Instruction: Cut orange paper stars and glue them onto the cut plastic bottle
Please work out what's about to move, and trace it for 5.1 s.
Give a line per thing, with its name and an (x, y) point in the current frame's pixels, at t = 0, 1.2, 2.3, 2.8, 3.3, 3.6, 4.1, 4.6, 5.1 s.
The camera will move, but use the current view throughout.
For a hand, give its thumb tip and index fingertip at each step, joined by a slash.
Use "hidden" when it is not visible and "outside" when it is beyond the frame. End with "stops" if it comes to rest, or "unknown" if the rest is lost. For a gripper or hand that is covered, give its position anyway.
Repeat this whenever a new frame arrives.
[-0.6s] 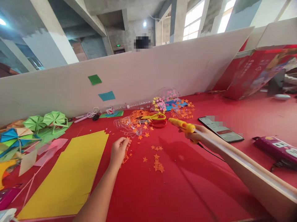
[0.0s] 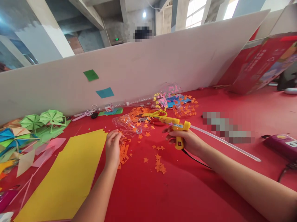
yellow hot glue gun: (177, 125) (164, 135) (181, 124) (167, 143) (173, 142) (170, 146) (168, 147) stops
cut plastic bottle with stars: (133, 126) (139, 130) (148, 130) stops
orange paper star: hidden hidden hidden (151, 152) (145, 144) (142, 143) stops
left hand: (121, 133)/(121, 135) (126, 136)/(127, 140) (146, 147)/(146, 152) (153, 152)/(155, 159) (145, 145)/(146, 154) (140, 143)/(141, 150) stops
right hand: (169, 134)/(169, 132) (162, 147)/(162, 144) (173, 135)/(171, 130) (160, 153)/(160, 149) (163, 148)/(161, 148) (163, 153)/(159, 154) (161, 153)/(157, 154) stops

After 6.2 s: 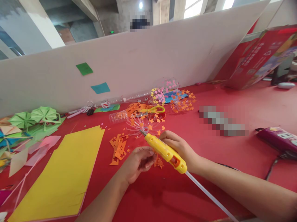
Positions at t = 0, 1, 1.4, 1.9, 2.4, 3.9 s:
yellow hot glue gun: (165, 152) (170, 134) (159, 137) (158, 136) (158, 136) (165, 132)
orange paper star: (155, 154) (149, 142) (153, 141) (152, 141) (152, 140) hidden
left hand: (153, 153)/(152, 157) (147, 138)/(147, 134) (152, 142)/(153, 138) (152, 139)/(153, 139) (152, 139)/(152, 140) (145, 137)/(146, 133)
right hand: (159, 150)/(164, 155) (160, 138)/(165, 141) (153, 141)/(159, 143) (154, 138)/(158, 141) (154, 136)/(157, 140) (156, 136)/(162, 139)

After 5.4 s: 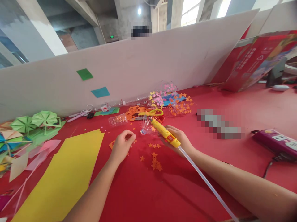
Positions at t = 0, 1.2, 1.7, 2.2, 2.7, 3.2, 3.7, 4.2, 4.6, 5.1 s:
yellow hot glue gun: (165, 133) (168, 127) (168, 124) (167, 126) (169, 124) (170, 120) (169, 123) (169, 123) (171, 123) (181, 117)
cut plastic bottle with stars: (145, 126) (145, 126) (145, 129) (145, 133) (146, 136) (148, 128) (147, 129) stops
orange paper star: (142, 158) (142, 158) (142, 158) (142, 158) (142, 158) (142, 158) (142, 158) (142, 158) (146, 156) (151, 154)
left hand: (136, 135)/(135, 138) (138, 133)/(138, 129) (139, 139)/(134, 137) (141, 156)/(141, 157) (144, 149)/(137, 140) (138, 129)/(138, 130) (136, 135)/(136, 133) (134, 148)/(132, 151) (142, 159)/(141, 163) (136, 162)/(142, 162)
right hand: (161, 139)/(164, 141) (165, 134)/(167, 135) (163, 130)/(166, 131) (164, 132)/(166, 132) (164, 132)/(167, 132) (164, 127)/(164, 122) (163, 129)/(163, 127) (164, 129)/(164, 128) (165, 129)/(166, 128) (172, 122)/(170, 120)

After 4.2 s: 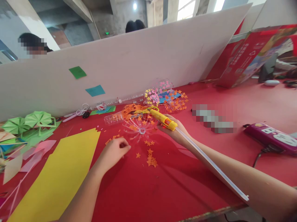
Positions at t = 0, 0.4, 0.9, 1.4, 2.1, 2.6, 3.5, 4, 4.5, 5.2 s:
yellow hot glue gun: (163, 120) (165, 120) (175, 114) (165, 131) (161, 143) (159, 153) (158, 147) (164, 140) (159, 142) (157, 144)
orange paper star: (138, 155) (141, 153) (146, 150) (151, 147) (149, 149) (148, 152) (150, 150) (132, 142) (133, 142) (134, 142)
left hand: (129, 145)/(128, 149) (137, 156)/(137, 160) (132, 159)/(138, 159) (149, 145)/(149, 148) (148, 149)/(147, 152) (149, 146)/(151, 158) (150, 153)/(153, 156) (130, 139)/(132, 144) stops
right hand: (158, 126)/(159, 125) (159, 126)/(160, 125) (166, 119)/(165, 117) (156, 138)/(156, 138) (152, 148)/(158, 151) (153, 153)/(151, 150) (150, 151)/(155, 152) (154, 145)/(155, 149) (151, 150)/(147, 150) (150, 151)/(148, 153)

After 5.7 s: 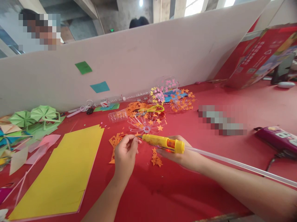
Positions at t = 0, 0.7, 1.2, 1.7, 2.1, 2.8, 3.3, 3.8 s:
yellow hot glue gun: (164, 142) (171, 137) (169, 148) (166, 136) (165, 136) (164, 136) (164, 135) (162, 134)
orange paper star: (140, 140) (142, 138) (158, 149) (153, 143) (154, 142) (156, 140) stops
left hand: (137, 137)/(140, 143) (142, 141)/(143, 145) (155, 146)/(157, 152) (154, 140)/(153, 134) (153, 141)/(153, 134) (151, 142)/(153, 133) (150, 140)/(154, 135) (154, 138)/(156, 137)
right hand: (157, 150)/(154, 152) (162, 142)/(166, 146) (161, 145)/(164, 149) (161, 136)/(164, 140) (159, 136)/(162, 139) (159, 136)/(161, 139) (158, 135)/(161, 138) (156, 134)/(161, 137)

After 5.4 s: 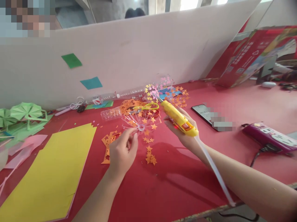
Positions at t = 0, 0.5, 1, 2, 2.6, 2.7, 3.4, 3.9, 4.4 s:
yellow hot glue gun: (179, 118) hidden hidden (166, 135) (165, 135) (165, 133) (169, 132) (163, 139) (162, 139)
orange paper star: hidden hidden (149, 152) (151, 145) (149, 143) (149, 143) (140, 138) (133, 134) (133, 133)
left hand: (136, 135)/(137, 131) (146, 151)/(149, 149) (146, 153)/(147, 155) (148, 143)/(145, 146) (148, 146)/(147, 146) (148, 146)/(146, 147) (137, 140)/(138, 145) (130, 137)/(132, 141) (130, 137)/(132, 141)

